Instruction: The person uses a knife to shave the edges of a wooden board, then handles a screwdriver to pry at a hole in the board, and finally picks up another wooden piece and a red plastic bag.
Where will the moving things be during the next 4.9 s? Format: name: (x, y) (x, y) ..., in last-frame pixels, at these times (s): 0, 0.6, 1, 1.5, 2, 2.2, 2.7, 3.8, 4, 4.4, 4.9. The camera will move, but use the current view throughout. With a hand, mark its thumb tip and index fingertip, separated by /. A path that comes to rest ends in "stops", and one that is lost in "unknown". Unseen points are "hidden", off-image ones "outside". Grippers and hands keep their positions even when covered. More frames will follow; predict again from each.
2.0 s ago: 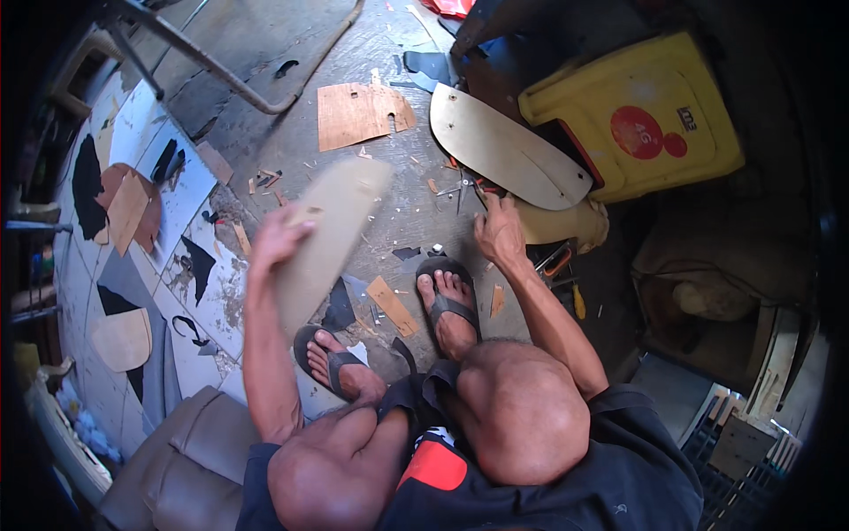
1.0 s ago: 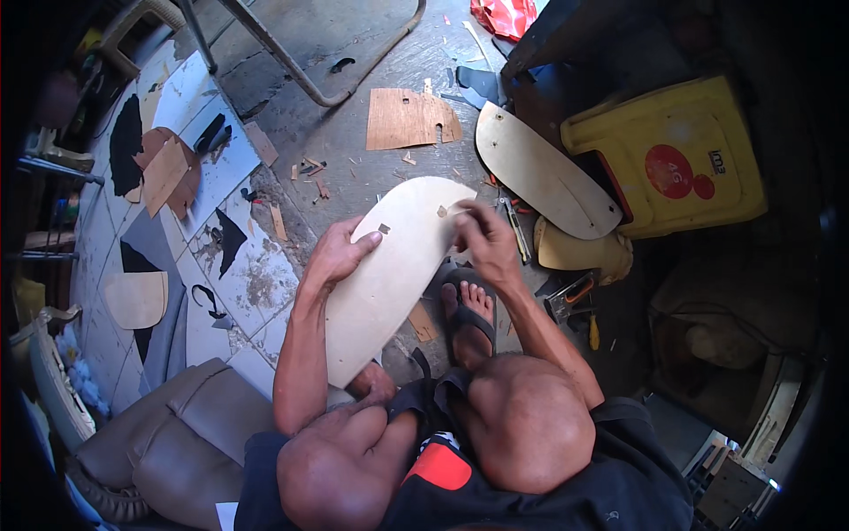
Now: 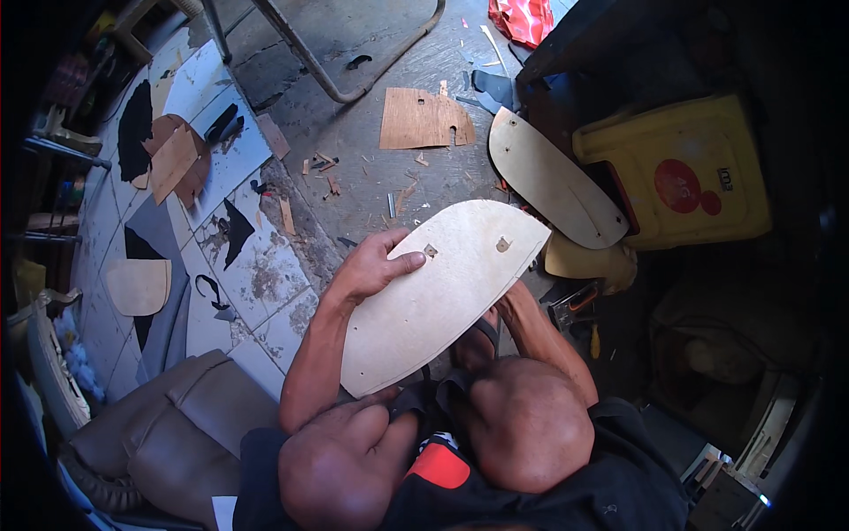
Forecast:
pale curved plywood board with holes: (439, 295) (440, 295) (430, 288) (426, 276) (423, 277) (426, 276) (422, 280) (388, 212) (385, 204) (391, 182) (428, 177)
yellow utility knife: (527, 240) (527, 240) (527, 240) (527, 240) (527, 240) (527, 240) (527, 240) (527, 240) (527, 240) (522, 228) (467, 246)
left hand: (426, 259)/(425, 247) (428, 260)/(426, 239) (416, 253)/(415, 235) (417, 244)/(417, 230) (412, 245)/(410, 234) (416, 246)/(413, 232) (411, 254)/(413, 241) (369, 233)/(372, 218) (380, 249)/(380, 235) (390, 225)/(388, 215) (415, 209)/(402, 199)
right hand: (436, 233)/(437, 213) (443, 235)/(445, 215) (508, 234)/(467, 215) (462, 239)/(461, 210) (459, 235)/(457, 210) (460, 232)/(459, 209) (455, 235)/(450, 218) (426, 246)/(415, 252) (448, 233)/(452, 228) (518, 245)/(527, 239) (461, 259)/(466, 249)

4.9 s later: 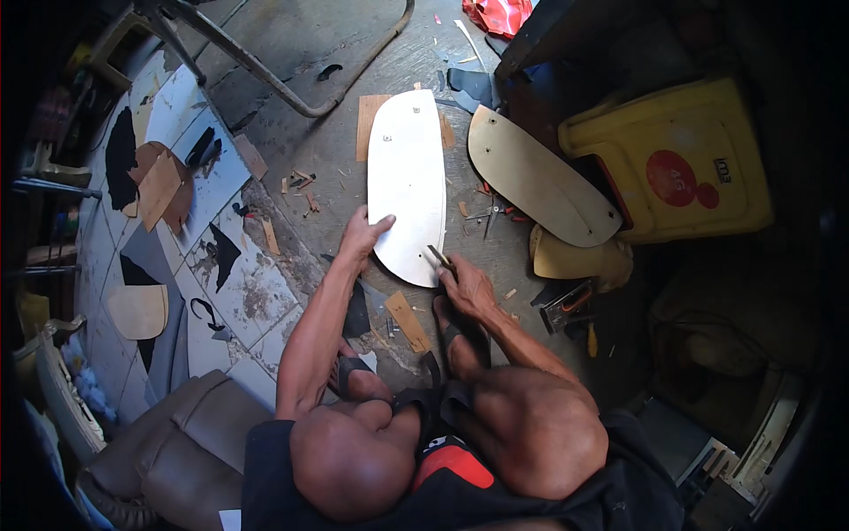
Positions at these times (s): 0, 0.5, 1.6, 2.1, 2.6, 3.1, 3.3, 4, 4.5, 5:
pale curved plywood board with holes: (406, 186) (406, 190) (406, 188) (405, 187) (408, 186) (404, 187) (407, 188) (407, 187) (415, 189) (426, 191)
yellow utility knife: (442, 262) (438, 264) (421, 259) (424, 264) (423, 263) (418, 264) (424, 265) (419, 267) (412, 268) (420, 269)
left hand: (394, 220)/(382, 210) (404, 258)/(377, 242) (404, 256)/(379, 243) (405, 257)/(378, 245) (406, 256)/(379, 244) (402, 259)/(375, 247) (406, 254)/(381, 241) (405, 254)/(378, 242) (406, 253)/(381, 237) (406, 251)/(384, 234)
right hand: (444, 268)/(449, 256) (437, 285)/(441, 277) (433, 269)/(439, 268) (435, 268)/(441, 272) (434, 270)/(441, 273) (422, 266)/(427, 277) (434, 269)/(443, 271) (434, 273)/(437, 272) (433, 275)/(438, 275) (442, 278)/(445, 272)

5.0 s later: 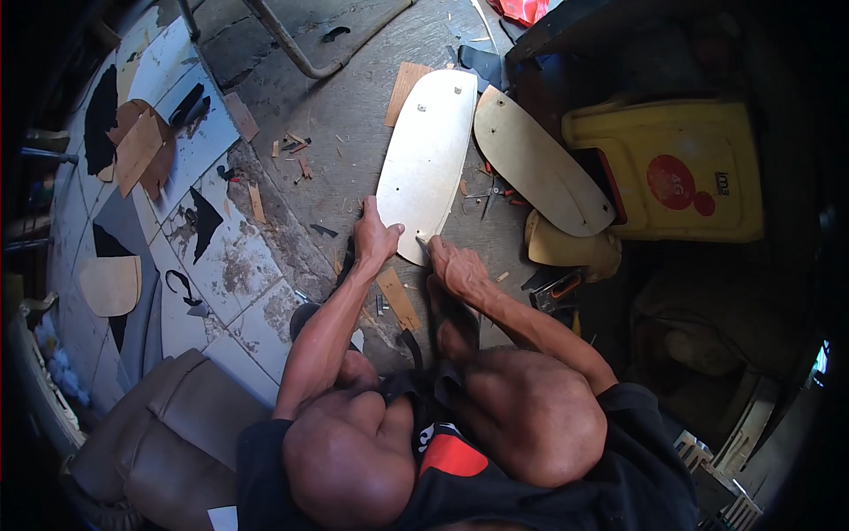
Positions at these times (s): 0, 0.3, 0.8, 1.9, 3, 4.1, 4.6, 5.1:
pale curved plywood board with holes: (427, 165) (421, 164) (426, 161) (426, 162) (427, 164) (406, 163) stops
left hand: (401, 225)/(379, 206) (399, 224)/(377, 203) (401, 224)/(378, 203) (401, 223)/(378, 203) (402, 224)/(379, 206) (395, 230)/(373, 217) stops
right hand: (436, 255)/(439, 250) (430, 248)/(435, 240) (442, 248)/(442, 241) (438, 238)/(444, 232) (439, 243)/(447, 245) (431, 239)/(439, 248) (414, 244)/(414, 262) (409, 248)/(408, 268)

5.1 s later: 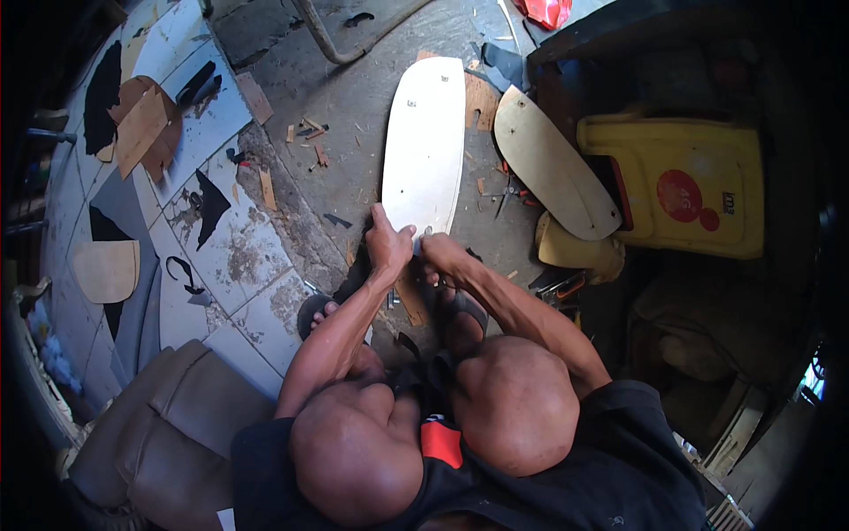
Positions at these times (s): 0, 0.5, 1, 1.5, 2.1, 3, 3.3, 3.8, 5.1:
right hand: (422, 242)/(421, 262) (430, 240)/(435, 251) (431, 249)/(439, 254) (441, 254)/(450, 252) (429, 240)/(437, 251) (450, 242)/(453, 238) (444, 236)/(447, 235) (453, 236)/(460, 235) (438, 226)/(433, 243)

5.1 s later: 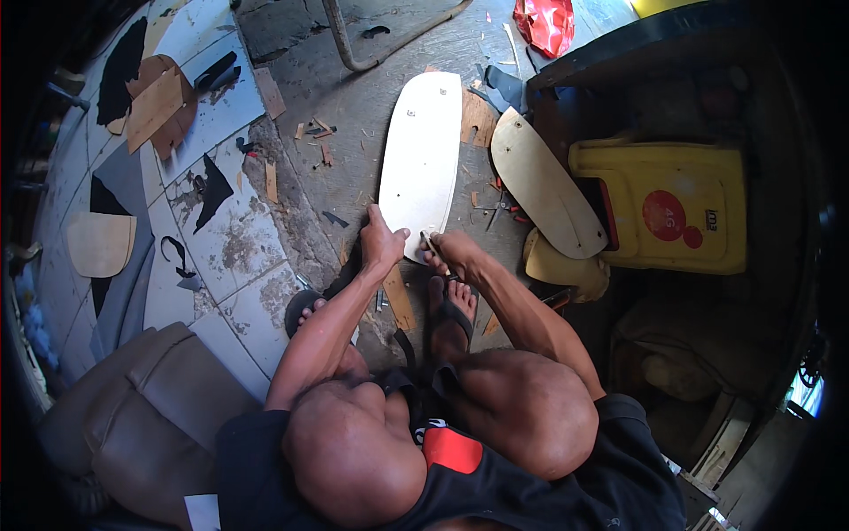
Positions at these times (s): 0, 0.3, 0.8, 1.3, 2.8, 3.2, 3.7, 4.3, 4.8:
pale curved plywood board with holes: (421, 166) (421, 168) (421, 167) (428, 101) (257, 203) (238, 202) (201, 200) (227, 194) (289, 142)
beige curved plywood board with an orange-brown corner: (547, 185) (547, 185) (547, 185) (547, 185) (551, 185) (608, 136) (563, 157) stops
yellow utility knife: (428, 244) (425, 240) (435, 247) hidden (524, 282) stops
left hand: (404, 230)/(381, 215) (407, 232)/(382, 216) (399, 228)/(379, 210) (392, 169)/(377, 144) (244, 309)/(241, 293) (225, 309)/(229, 290) (212, 299)/(222, 279) (222, 314)/(221, 287) (272, 284)/(267, 252)
right hand: (430, 236)/(424, 252) (424, 244)/(427, 253) (440, 249)/(444, 247) (430, 187)/(419, 187) (548, 225)/(550, 194) (622, 168)/(630, 155) (536, 247)/(533, 225) (557, 141)/(555, 135) (527, 159)/(522, 150)

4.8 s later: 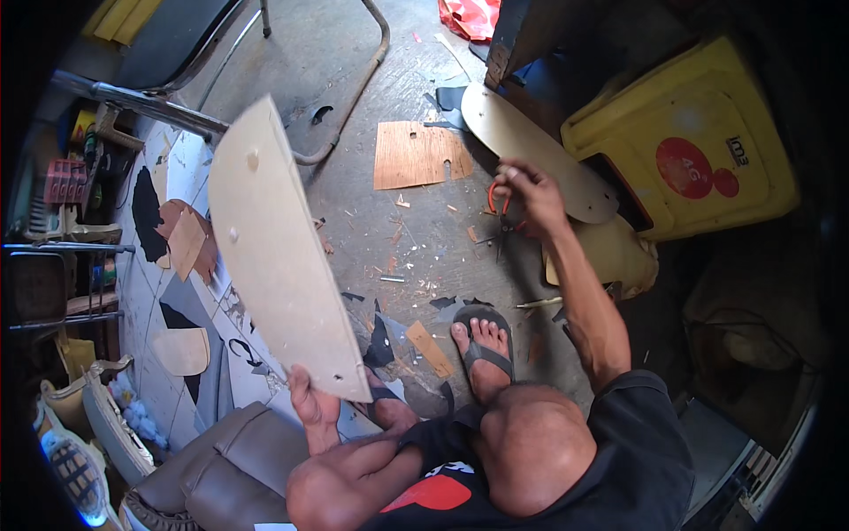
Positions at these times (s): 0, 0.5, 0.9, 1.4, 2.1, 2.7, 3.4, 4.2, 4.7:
pale curved plywood board with holes: (279, 255) (357, 175) (351, 194) (347, 194) (358, 202) (365, 200) (360, 218) (355, 222) (357, 226)
left hand: (298, 369)/(295, 342) (362, 275)/(346, 239) (359, 284)/(343, 251) (358, 283)/(339, 254) (372, 291)/(359, 261) (390, 303)/(388, 273) (383, 306)/(379, 278) stops
right hand: (505, 171)/(499, 163) (418, 282)/(406, 266) (413, 291)/(400, 276) (427, 286)/(410, 282) (415, 297)/(412, 268) (416, 301)/(417, 275) (411, 305)/(409, 299) stops

